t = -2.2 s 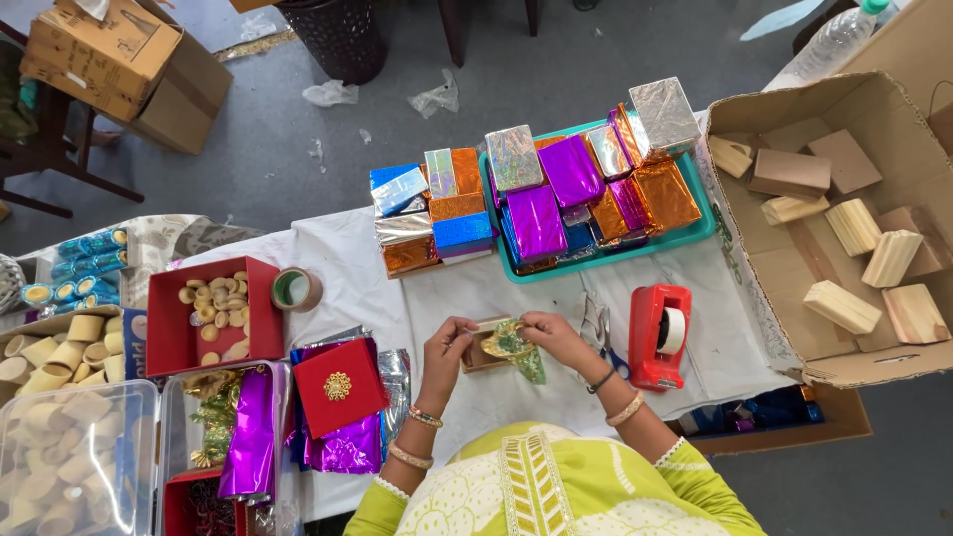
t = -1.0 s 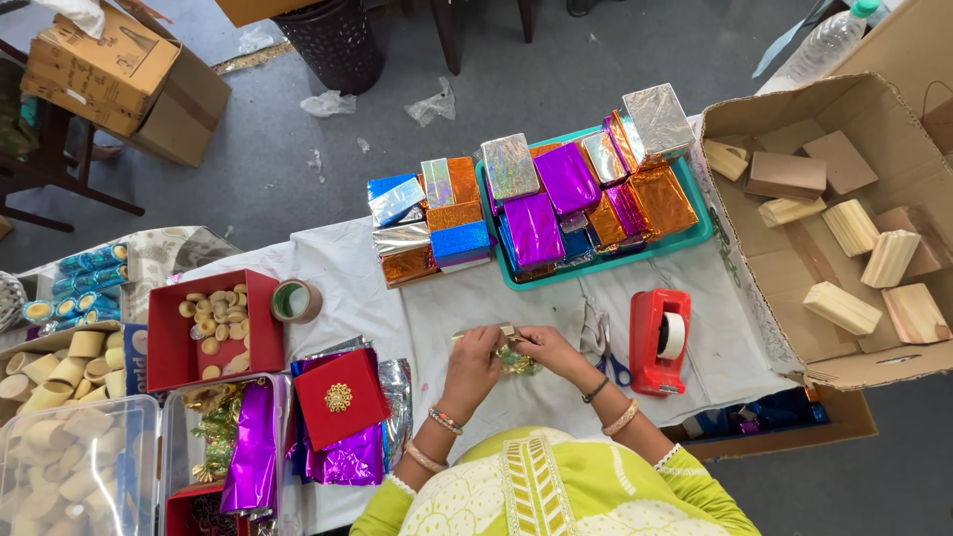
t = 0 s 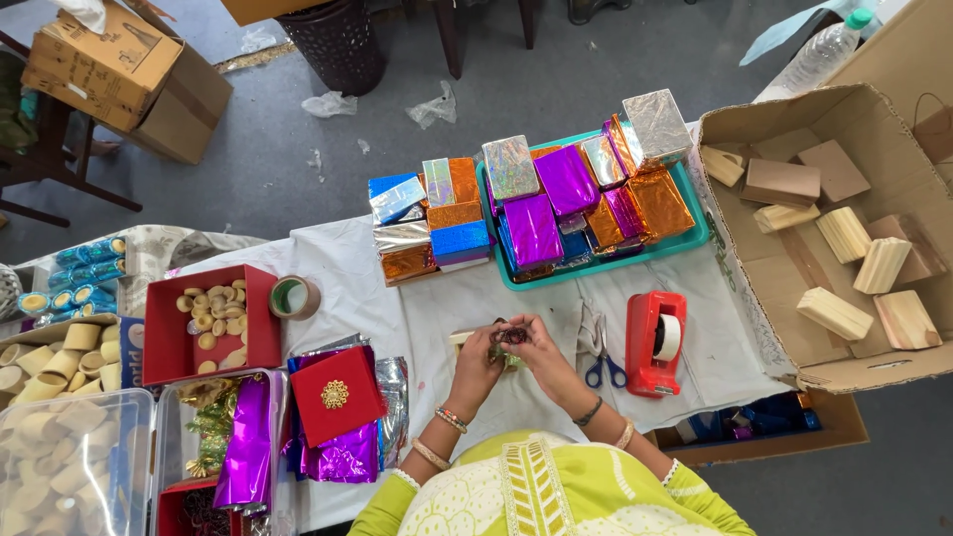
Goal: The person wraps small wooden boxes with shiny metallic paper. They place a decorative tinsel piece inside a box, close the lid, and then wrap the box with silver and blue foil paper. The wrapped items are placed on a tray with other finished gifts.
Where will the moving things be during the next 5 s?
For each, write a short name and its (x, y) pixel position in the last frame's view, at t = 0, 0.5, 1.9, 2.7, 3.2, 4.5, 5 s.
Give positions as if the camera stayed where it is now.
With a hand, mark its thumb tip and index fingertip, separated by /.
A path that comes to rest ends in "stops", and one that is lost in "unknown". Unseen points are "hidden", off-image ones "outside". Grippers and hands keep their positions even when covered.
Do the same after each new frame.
green and gold tinsel pouch: (506, 356) (503, 349) (503, 352) (505, 363) (501, 366) (491, 369) (481, 355)
left hand: (502, 356)/(504, 327) (504, 356)/(503, 321) (495, 364)/(490, 334) (487, 362)/(495, 359) (506, 371)/(502, 355) (485, 379)/(485, 363) (473, 390)/(482, 368)
right hand: (513, 340)/(512, 323) (511, 347)/(510, 328) (543, 332)/(537, 330) (548, 326)/(545, 310) (547, 338)/(549, 336) (500, 361)/(497, 361) (491, 349)/(485, 343)

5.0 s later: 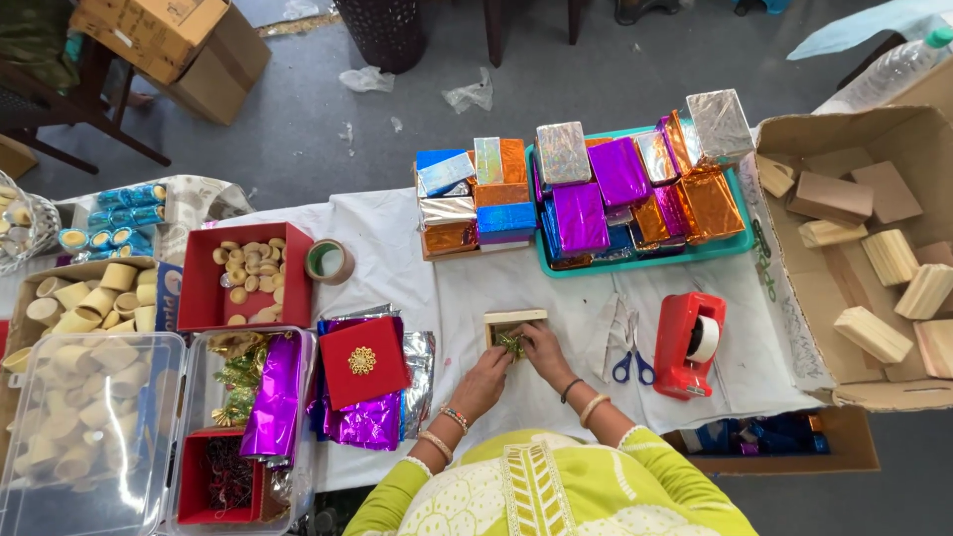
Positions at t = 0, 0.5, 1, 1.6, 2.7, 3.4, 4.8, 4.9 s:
left hand: (500, 377)/(511, 356) (497, 377)/(518, 352) (505, 341)/(509, 330) (512, 375)/(517, 342) (506, 369)/(515, 334) (502, 380)/(508, 350) (481, 363)/(494, 347) (480, 363)/(494, 348)
right hand: (521, 338)/(515, 331) (523, 333)/(520, 326) (519, 337)/(521, 322) (520, 323)/(515, 328) (531, 323)/(529, 304) (531, 349)/(528, 329) (526, 360)/(524, 333) (529, 361)/(525, 334)

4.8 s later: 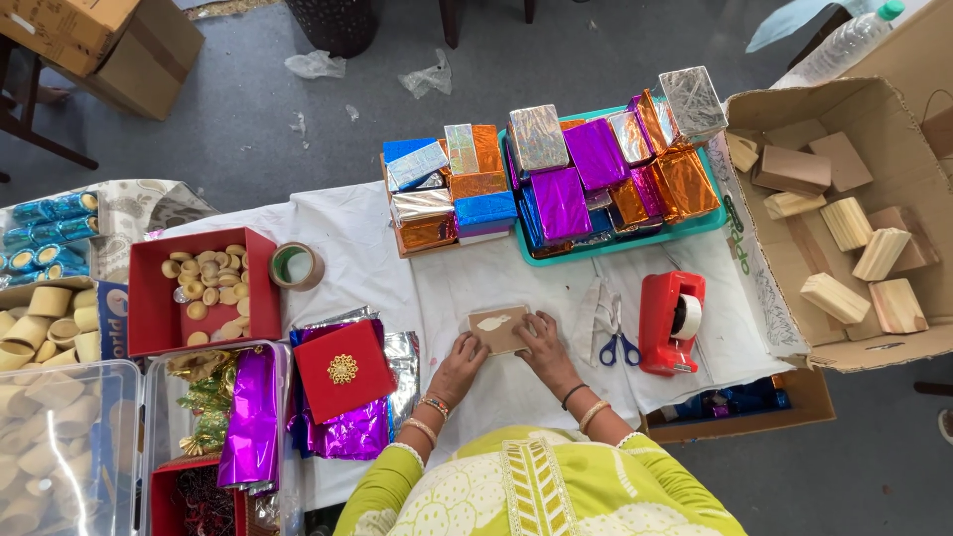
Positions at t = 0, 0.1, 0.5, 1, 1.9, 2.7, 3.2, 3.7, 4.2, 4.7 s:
small wooden box with lid: (500, 329) (500, 329) (501, 329) (497, 330) (516, 319) stops
left hand: (472, 361)/(485, 345) (472, 362)/(484, 346) (472, 359)/(483, 346) (462, 370)/(477, 347) (384, 446)/(349, 427) (395, 436)/(380, 426) (370, 440)/(362, 436) (363, 435)/(357, 430) (361, 434)/(353, 439) (364, 431)/(351, 431)
right hand: (518, 355)/(515, 328) (521, 356)/(516, 330) (522, 354)/(516, 332) (520, 354)/(510, 331) (537, 343)/(525, 293) (462, 371)/(459, 363) (424, 386)/(420, 383) (400, 411)/(380, 401) (419, 411)/(408, 411) (427, 407)/(412, 404)

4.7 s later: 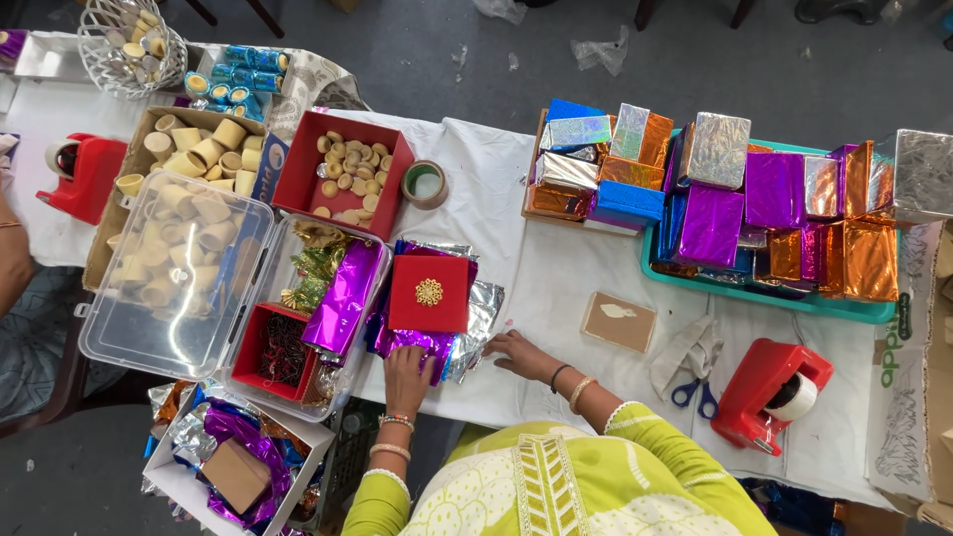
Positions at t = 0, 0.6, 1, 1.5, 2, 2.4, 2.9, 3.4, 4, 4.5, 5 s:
white box of foil scraps: (237, 462) (237, 462) (237, 462) (234, 461) (219, 464) (126, 454) (310, 265) (337, 241) stops
blue and silver foil sheet: hidden hidden hidden hidden hidden hidden hidden hidden hidden (365, 216) (351, 202)
left hand: (433, 357)/(422, 351) (423, 351)/(425, 344) (436, 366)/(436, 359) (322, 443)/(293, 442) (295, 465)/(288, 470) (262, 443)/(253, 448) (375, 321)/(376, 322) (404, 292)/(405, 285) (348, 244)/(351, 227) (351, 241)/(323, 217) (340, 244)/(320, 211)
right hand: (495, 365)/(483, 356) (489, 360)/(480, 353) (479, 364)/(467, 352) (506, 372)/(492, 360) (510, 374)/(496, 362) (511, 375)/(499, 362) (535, 374)/(526, 362) (537, 371)/(528, 358) (410, 282)/(395, 272) (374, 225)/(369, 208) (376, 225)/(377, 218)

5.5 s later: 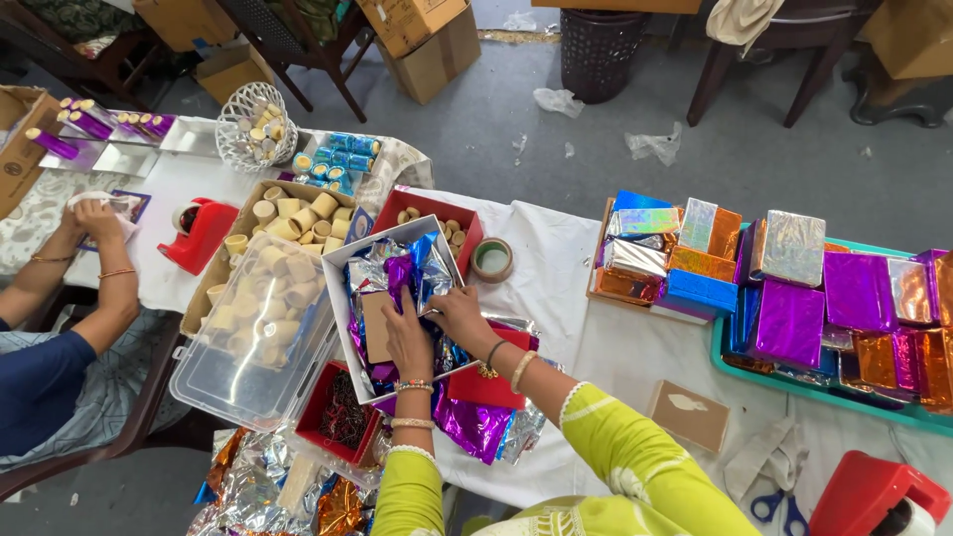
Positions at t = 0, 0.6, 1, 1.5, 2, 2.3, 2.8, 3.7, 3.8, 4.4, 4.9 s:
blue and silver foil sheet: (430, 283) (448, 305) (453, 315) (468, 324) (505, 341) (573, 364) (663, 403) (652, 431) (652, 431) (639, 455) (637, 450)
silver and gold foil sheet: hidden hidden hidden hidden hidden (657, 345) (748, 432) (711, 407) (715, 406) (717, 424) (756, 413)
left hand: (414, 322)/(400, 285) (394, 316)/(393, 293) (397, 319)/(401, 309) (417, 325)/(417, 306) (413, 333)/(421, 314) (454, 327)/(448, 317) (654, 436)/(694, 426) (633, 444)/(643, 383) (629, 441)/(641, 384) (619, 498)/(634, 484) (629, 493)/(639, 473)
right hand: (429, 316)/(429, 311) (467, 368)/(457, 364) (478, 379)/(466, 376) (495, 387)/(487, 382) (555, 404)/(560, 401) (626, 437)/(630, 436) (681, 495)/(684, 492) (735, 400)/(736, 393) (734, 399)/(736, 396) (729, 418)/(742, 408) (852, 435)/(862, 427)

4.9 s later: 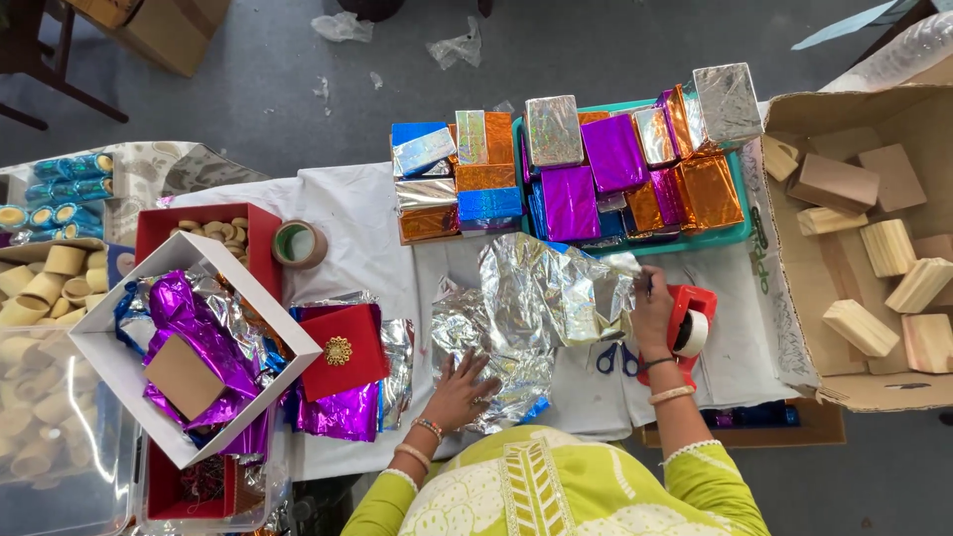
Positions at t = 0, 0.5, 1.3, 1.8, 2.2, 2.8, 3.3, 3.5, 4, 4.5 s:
blue and silver foil sheet: (488, 365) (479, 355) (440, 327) (387, 343) (394, 332) (340, 350) (292, 353) (338, 354) (411, 381) (417, 366)
silver and gold foil sheet: (566, 292) (573, 367) (529, 351) (535, 336) (535, 325) stops
left hand: (491, 406)/(497, 384) (470, 359)/(466, 344) (391, 312)/(384, 306) (345, 327)/(345, 313) (339, 344)/(343, 333) (252, 386)/(253, 366) (225, 373)/(190, 352) (290, 403)/(280, 385) (336, 370)/(320, 348) (350, 382)/(339, 365)
right hand: (637, 279)/(642, 269) (612, 330)/(609, 324) (568, 293)/(569, 274) (480, 319)/(477, 304) (417, 306)/(427, 261) (396, 288)/(384, 292) (359, 297)/(343, 277) (388, 293)/(373, 279) (428, 331)/(418, 326) (428, 311)/(420, 307)

